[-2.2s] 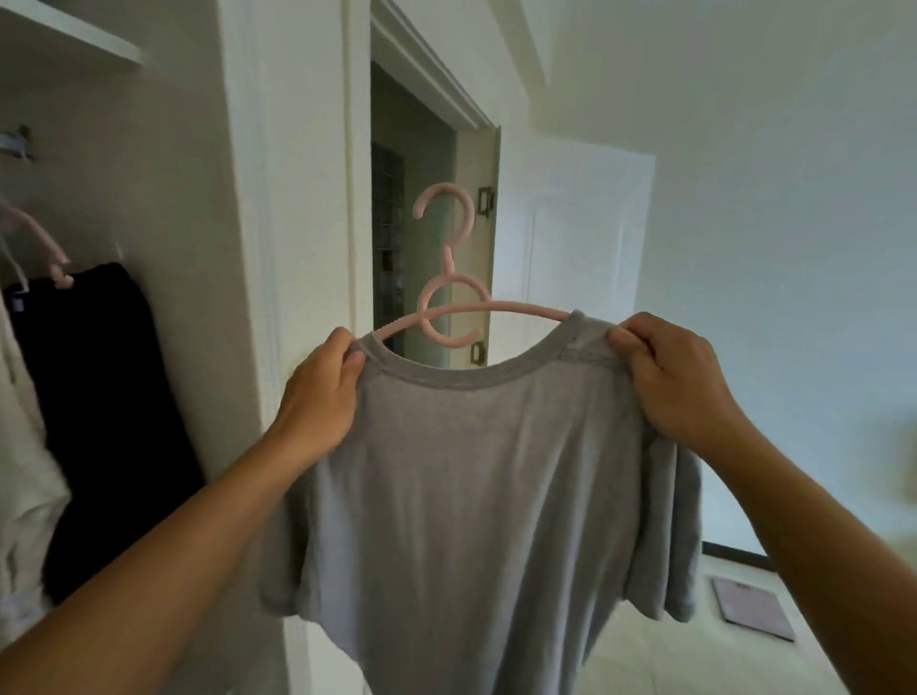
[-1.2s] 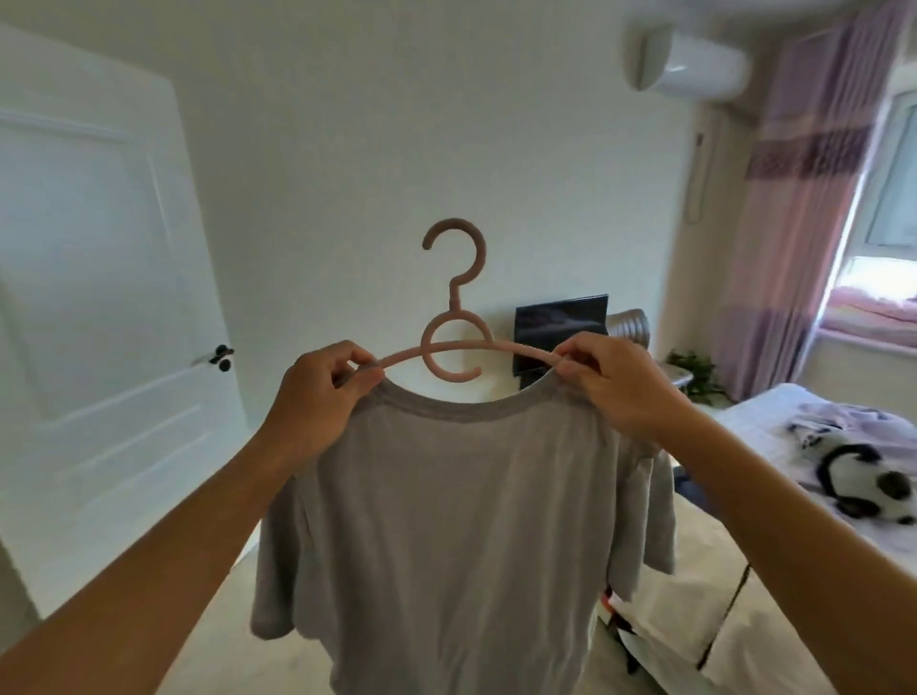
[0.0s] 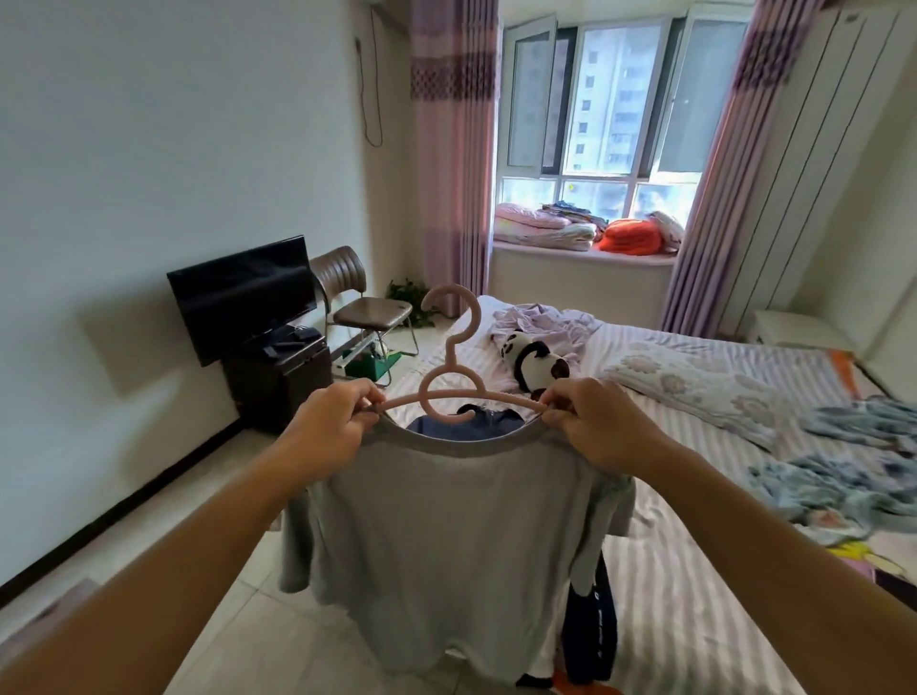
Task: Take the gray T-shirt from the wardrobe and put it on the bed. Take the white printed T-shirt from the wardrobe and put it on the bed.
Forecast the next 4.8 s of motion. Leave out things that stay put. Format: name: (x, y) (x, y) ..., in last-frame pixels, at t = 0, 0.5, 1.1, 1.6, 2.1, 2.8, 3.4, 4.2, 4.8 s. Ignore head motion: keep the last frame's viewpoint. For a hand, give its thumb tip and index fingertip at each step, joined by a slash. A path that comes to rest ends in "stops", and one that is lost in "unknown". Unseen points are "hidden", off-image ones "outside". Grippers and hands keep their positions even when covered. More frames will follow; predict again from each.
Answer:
gray T-shirt on pink hanger: (456, 545) (484, 461) (485, 419) (494, 427) (490, 461) (488, 451) (475, 445) (475, 445) hidden
left hand: (377, 413)/(390, 409) (439, 381)/(446, 379) (455, 363)/(460, 362) (464, 373)/(469, 373) (473, 416)/(464, 404) (477, 412)/(463, 396) (447, 366)/(435, 353) (358, 497)/(303, 493) unknown
right hand: (543, 412)/(536, 409) (548, 388)/(545, 389) (533, 365)/(531, 367) (528, 376)/(526, 379) (519, 411)/(516, 413) (504, 410)/(514, 403) (458, 359)/(462, 350) (396, 454)/(370, 432) outside

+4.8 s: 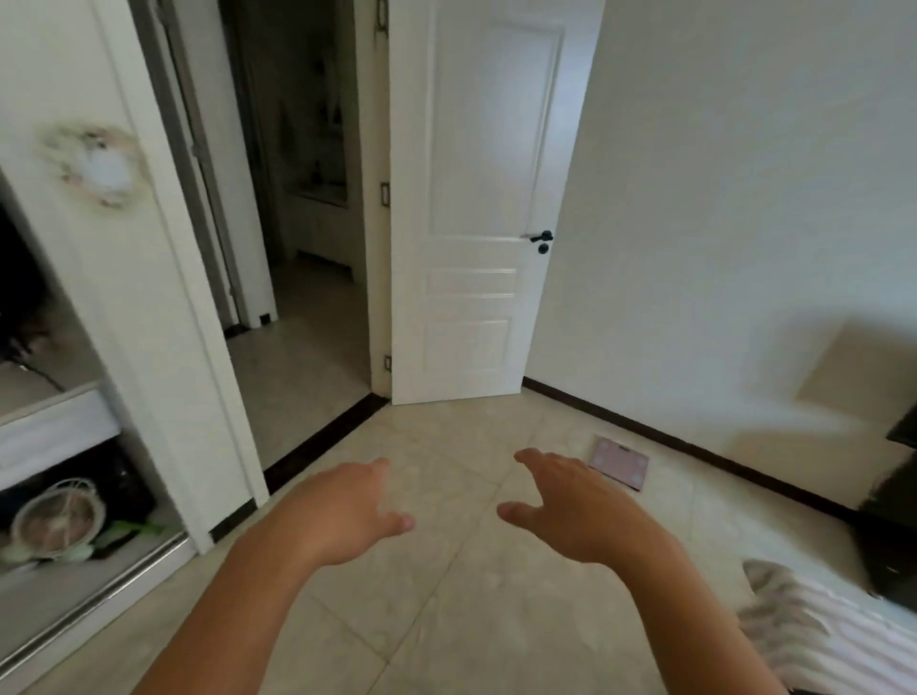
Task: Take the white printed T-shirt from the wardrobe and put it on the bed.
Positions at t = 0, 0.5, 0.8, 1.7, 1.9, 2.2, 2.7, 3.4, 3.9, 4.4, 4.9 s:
white Coke-print T-shirt on wire hanger: hidden outside outside outside outside outside outside outside outside outside (34, 272)
left hand: (421, 512)/(400, 469) outside outside outside outside outside outside outside outside outside outside
right hand: (492, 498)/(509, 438) (13, 479)/(66, 427) outside outside outside outside outside outside outside outside outside

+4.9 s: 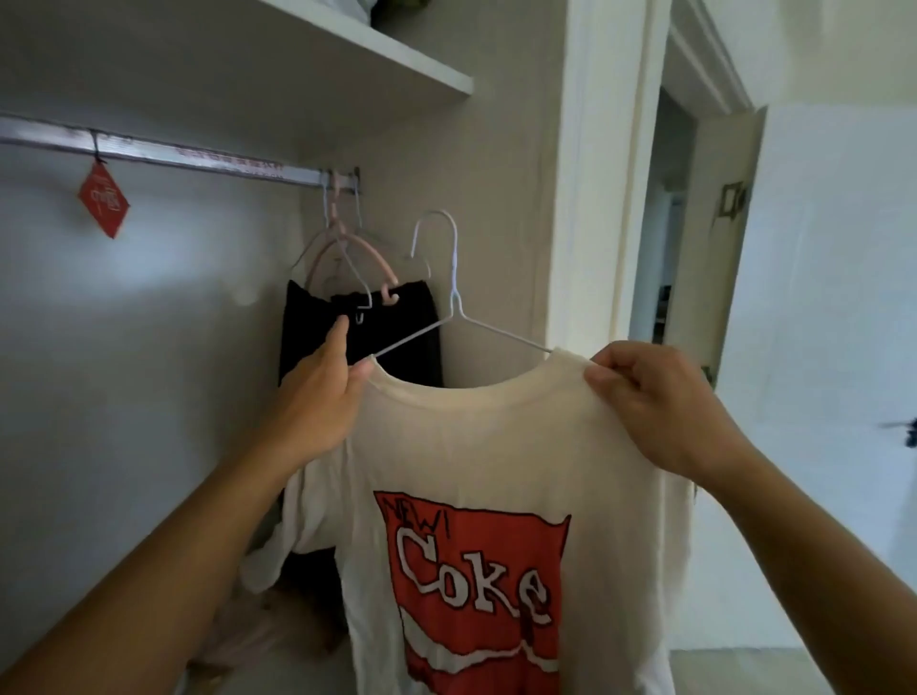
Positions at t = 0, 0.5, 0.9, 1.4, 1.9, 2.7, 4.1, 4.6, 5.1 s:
white Coke-print T-shirt on wire hanger: (494, 559) outside outside hidden hidden hidden hidden hidden hidden
left hand: (368, 356)/(345, 315) (581, 399)/(565, 434) outside unknown
right hand: (591, 360)/(583, 388) outside unknown

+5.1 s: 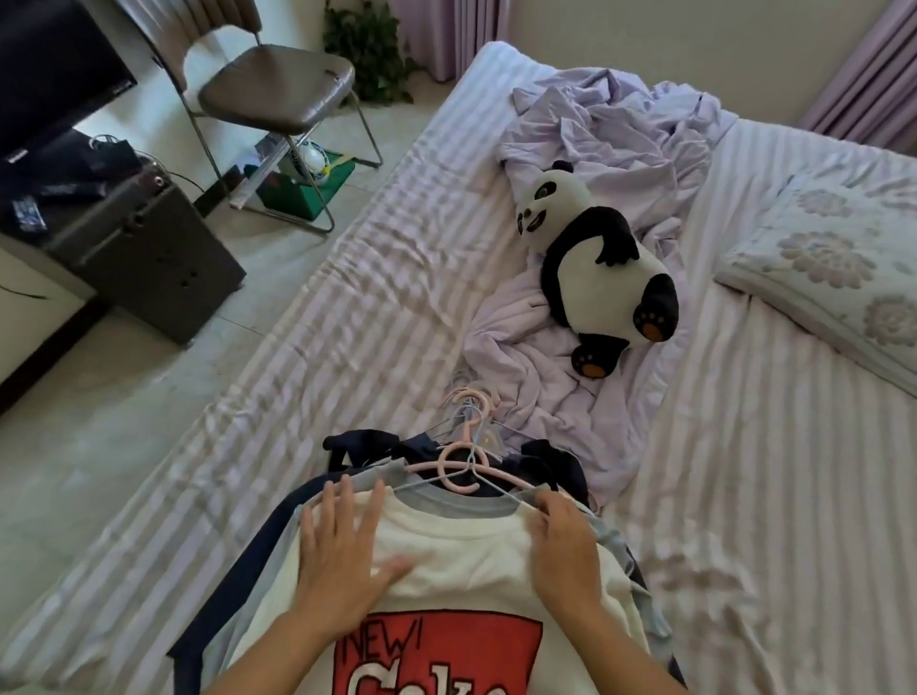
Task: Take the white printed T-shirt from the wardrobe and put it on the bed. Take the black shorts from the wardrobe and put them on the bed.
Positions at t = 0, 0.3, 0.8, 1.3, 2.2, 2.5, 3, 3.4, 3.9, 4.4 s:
left hand: (416, 545)/(374, 473) (414, 542)/(377, 470) (324, 656)/(285, 555) unknown
right hand: (534, 520)/(526, 504) (493, 613)/(530, 533) (406, 620)/(457, 537) unknown

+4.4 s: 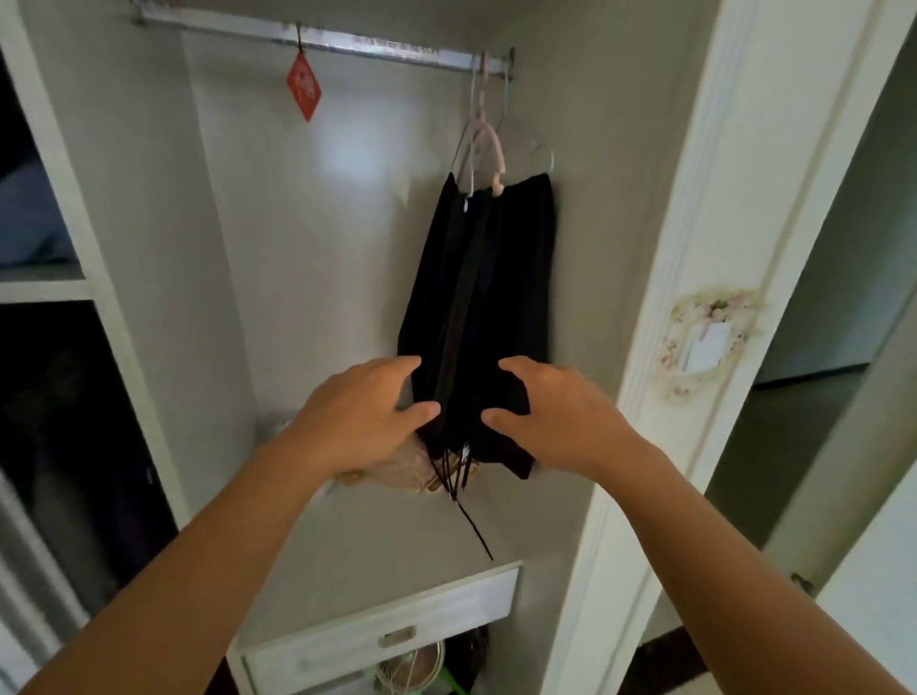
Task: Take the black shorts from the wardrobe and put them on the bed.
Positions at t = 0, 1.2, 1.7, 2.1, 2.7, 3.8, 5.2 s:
black shorts on wire hanger: (447, 315) (454, 312) (453, 297) (459, 309) (484, 359) outside hidden
left hand: (440, 400)/(423, 347) (437, 177)/(429, 161) (434, 170)/(425, 146) (431, 165)/(410, 136) (420, 177)/(421, 174) outside unknown
right hand: (481, 409)/(499, 354) (473, 161)/(480, 103) (500, 117)/(495, 122) (533, 119)/(538, 141) (604, 158)/(606, 190) unknown

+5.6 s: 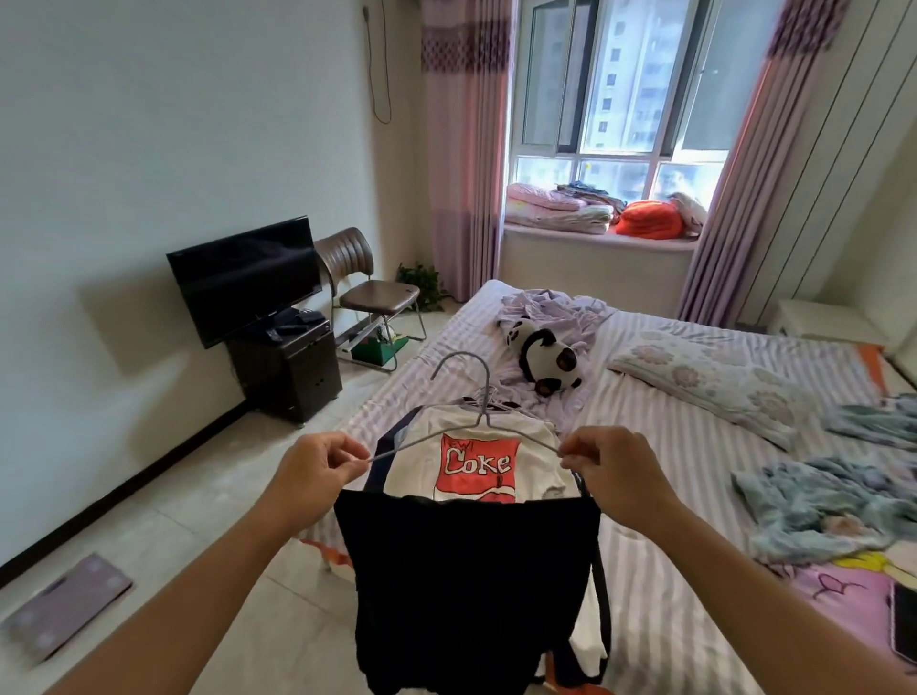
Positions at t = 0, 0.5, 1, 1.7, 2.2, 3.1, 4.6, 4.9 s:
black shorts on wire hanger: (466, 588) (467, 482) (477, 442) (487, 455) (486, 469) (447, 468) (447, 468) hidden
left hand: (367, 465)/(370, 460) (413, 410)/(412, 405) (435, 379)/(436, 376) (470, 404)/(456, 390) (476, 427)/(458, 398) (450, 398)/(427, 372) outside unknown
right hand: (563, 461)/(554, 457) (540, 418)/(533, 412) (534, 383)/(528, 380) (522, 404)/(519, 402) (504, 418)/(516, 408) (460, 391)/(467, 378) outside unknown

